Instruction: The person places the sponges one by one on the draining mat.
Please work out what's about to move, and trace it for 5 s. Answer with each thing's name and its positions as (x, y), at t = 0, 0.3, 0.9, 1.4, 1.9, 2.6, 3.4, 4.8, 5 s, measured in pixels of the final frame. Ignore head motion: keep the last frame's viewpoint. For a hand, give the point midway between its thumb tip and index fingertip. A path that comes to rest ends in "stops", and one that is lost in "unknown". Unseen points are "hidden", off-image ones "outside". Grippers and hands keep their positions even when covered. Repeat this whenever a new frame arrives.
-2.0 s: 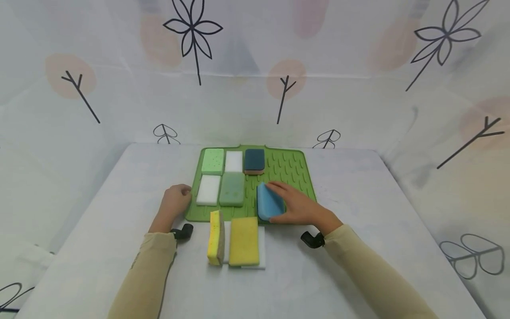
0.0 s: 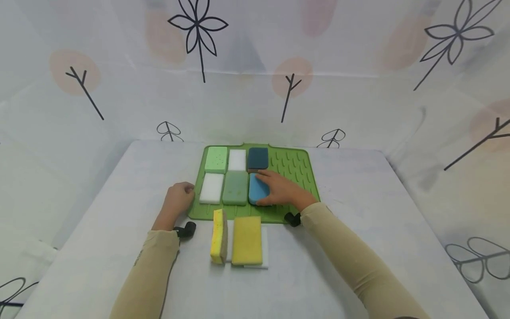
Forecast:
yellow rectangular sponge: (247, 240) (247, 240) (247, 240) (247, 240) (247, 240) (247, 240) (249, 240) (268, 206) (271, 201)
right hand: (263, 188) (263, 189) (262, 195) (255, 207) (251, 224) (247, 243) (249, 248) (272, 212) (274, 206)

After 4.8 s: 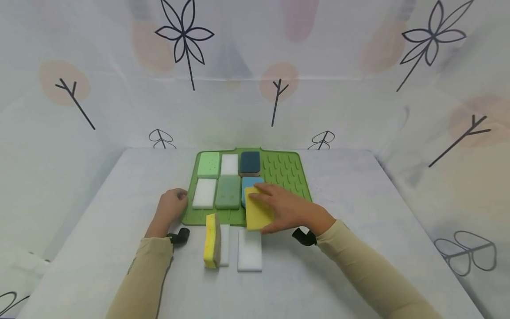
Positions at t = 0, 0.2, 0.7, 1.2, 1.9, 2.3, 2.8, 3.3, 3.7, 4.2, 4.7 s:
yellow rectangular sponge: (259, 208) (262, 203) (268, 190) (272, 178) (273, 171) (274, 167) stops
right hand: (263, 214) (265, 208) (271, 195) (275, 183) (276, 175) (278, 171) (278, 167) (278, 166) (277, 167) stops

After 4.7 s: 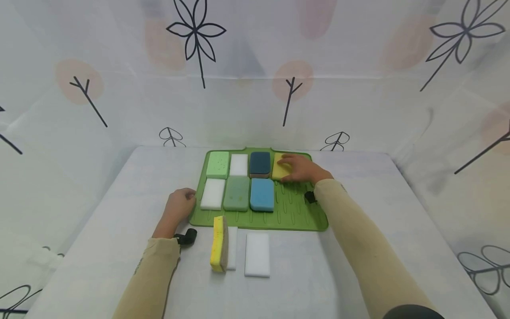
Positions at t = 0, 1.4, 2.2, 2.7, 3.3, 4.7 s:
right hand: (287, 171) (288, 173) (287, 182) (285, 197) (274, 219) (257, 262)

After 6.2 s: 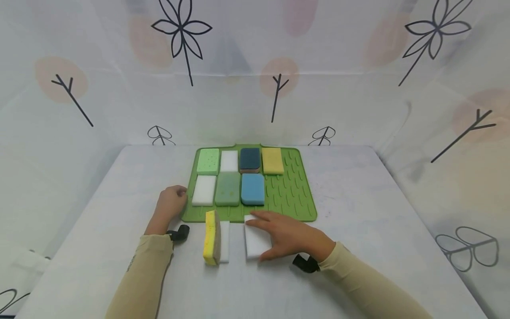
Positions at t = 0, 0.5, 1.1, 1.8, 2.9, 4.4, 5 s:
white sponge: (257, 237) (262, 227) (268, 213) (273, 200) (278, 191) stops
right hand: (260, 242) (264, 232) (270, 219) (275, 206) (281, 196) stops

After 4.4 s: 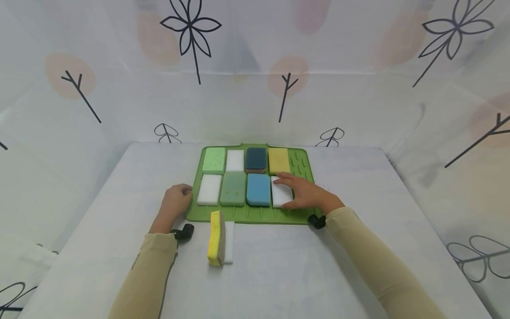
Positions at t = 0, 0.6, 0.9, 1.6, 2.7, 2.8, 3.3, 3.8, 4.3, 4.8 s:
right hand: (285, 195) (284, 197) (284, 197) (284, 197) (261, 214) (258, 216) (246, 222) (233, 230) (220, 241) (218, 246)

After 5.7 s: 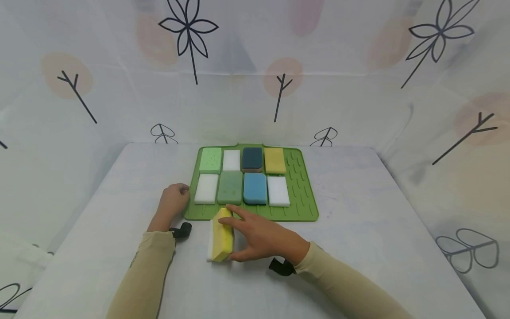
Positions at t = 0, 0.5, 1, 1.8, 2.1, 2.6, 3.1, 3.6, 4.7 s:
yellow contoured scrub sponge: (223, 235) (230, 235) (233, 235) (237, 236) (241, 234) (249, 226) (255, 218) (264, 205) (282, 181)
right hand: (230, 241) (239, 242) (242, 243) (245, 240) (248, 238) (257, 231) (263, 223) (273, 211) (291, 186)

